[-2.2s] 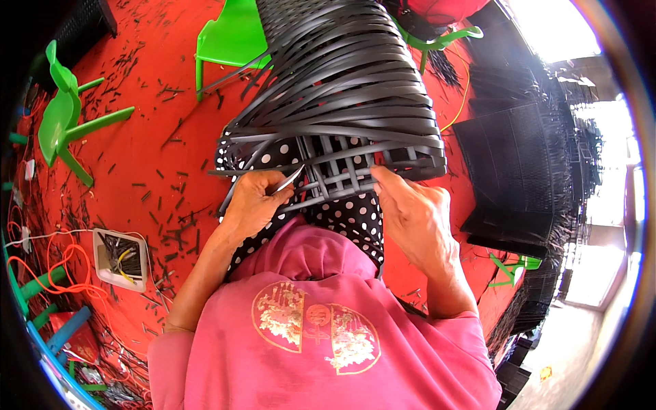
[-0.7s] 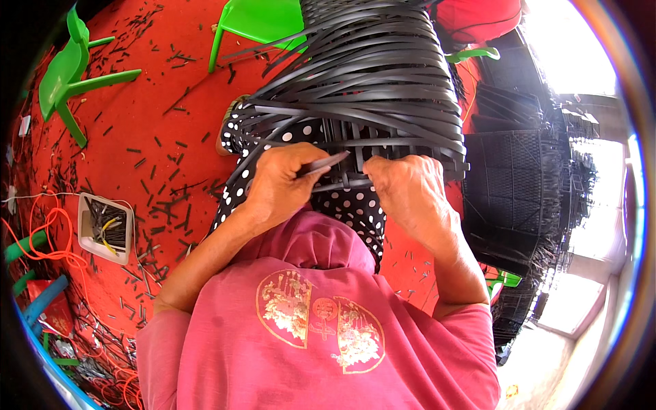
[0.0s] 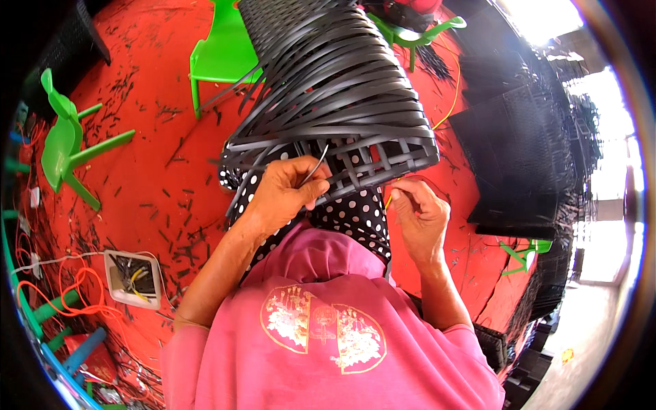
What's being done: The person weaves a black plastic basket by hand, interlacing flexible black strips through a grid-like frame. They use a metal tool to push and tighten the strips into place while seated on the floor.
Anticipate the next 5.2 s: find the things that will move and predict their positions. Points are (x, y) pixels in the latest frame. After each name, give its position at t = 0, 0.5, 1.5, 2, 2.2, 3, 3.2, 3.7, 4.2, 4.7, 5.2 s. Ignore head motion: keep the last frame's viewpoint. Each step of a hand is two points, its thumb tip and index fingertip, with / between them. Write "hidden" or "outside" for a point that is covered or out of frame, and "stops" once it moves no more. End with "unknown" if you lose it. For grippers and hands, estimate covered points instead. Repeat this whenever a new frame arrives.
black woven plastic basket: (328, 92) (350, 86) (361, 88) (352, 87) (346, 84) (342, 92) (344, 85) (343, 85) (346, 82) (347, 77) (352, 79)
black plastic weaving strip: (316, 167) (330, 153) (352, 176) (347, 169) (350, 169) (347, 166) (348, 167) (348, 169) (349, 180) (352, 178) (341, 155)
left hand: (330, 183)/(328, 183) (341, 168)/(337, 175) (344, 177)/(346, 180) (340, 167)/(343, 174) (344, 171)/(348, 175) (340, 170)/(345, 168) (340, 171)/(345, 169) (339, 174)/(345, 168) (344, 186)/(342, 192) (350, 186)/(356, 182) (338, 152)/(347, 142)
right hand: (393, 192)/(397, 188) (368, 185)/(384, 159) (379, 188)/(390, 146) (385, 187)/(385, 153) (392, 188)/(390, 152) (386, 170)/(399, 142) (384, 169)/(398, 141) (386, 180)/(392, 146) (384, 175)/(393, 140) (383, 175)/(392, 139) (393, 163)/(395, 140)

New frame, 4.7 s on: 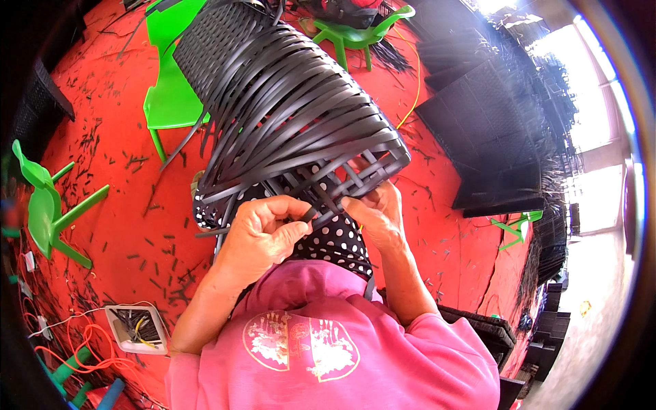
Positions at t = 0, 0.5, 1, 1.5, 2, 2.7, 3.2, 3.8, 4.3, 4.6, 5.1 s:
black woven plastic basket: (287, 108) (294, 107) (296, 108) (297, 109) (291, 113) (294, 111) (306, 105) (323, 106) (329, 107) (338, 102) (337, 105)
black plastic weaving strip: (309, 214) (293, 195) (285, 198) (276, 189) (279, 200) (275, 215) (289, 231) (275, 235) (270, 239) (257, 238) (266, 239)
left hand: (308, 224)/(314, 218) (288, 193)/(297, 179) (283, 181)/(291, 179) (288, 171)/(289, 173) (279, 214)/(273, 206) (273, 229)/(270, 226) (272, 243)/(284, 234) (261, 246)/(266, 240) (261, 249)/(263, 241) (249, 247)/(249, 246) (255, 250)/(255, 243)
right hand: (344, 200)/(349, 159) (351, 187)/(352, 159) (355, 189)/(358, 162) (353, 204)/(359, 162) (356, 204)/(360, 161) (352, 208)/(356, 164) (347, 205)/(352, 160) (354, 202)/(346, 170) (352, 203)/(344, 177) (356, 202)/(345, 177) (348, 208)/(341, 186)

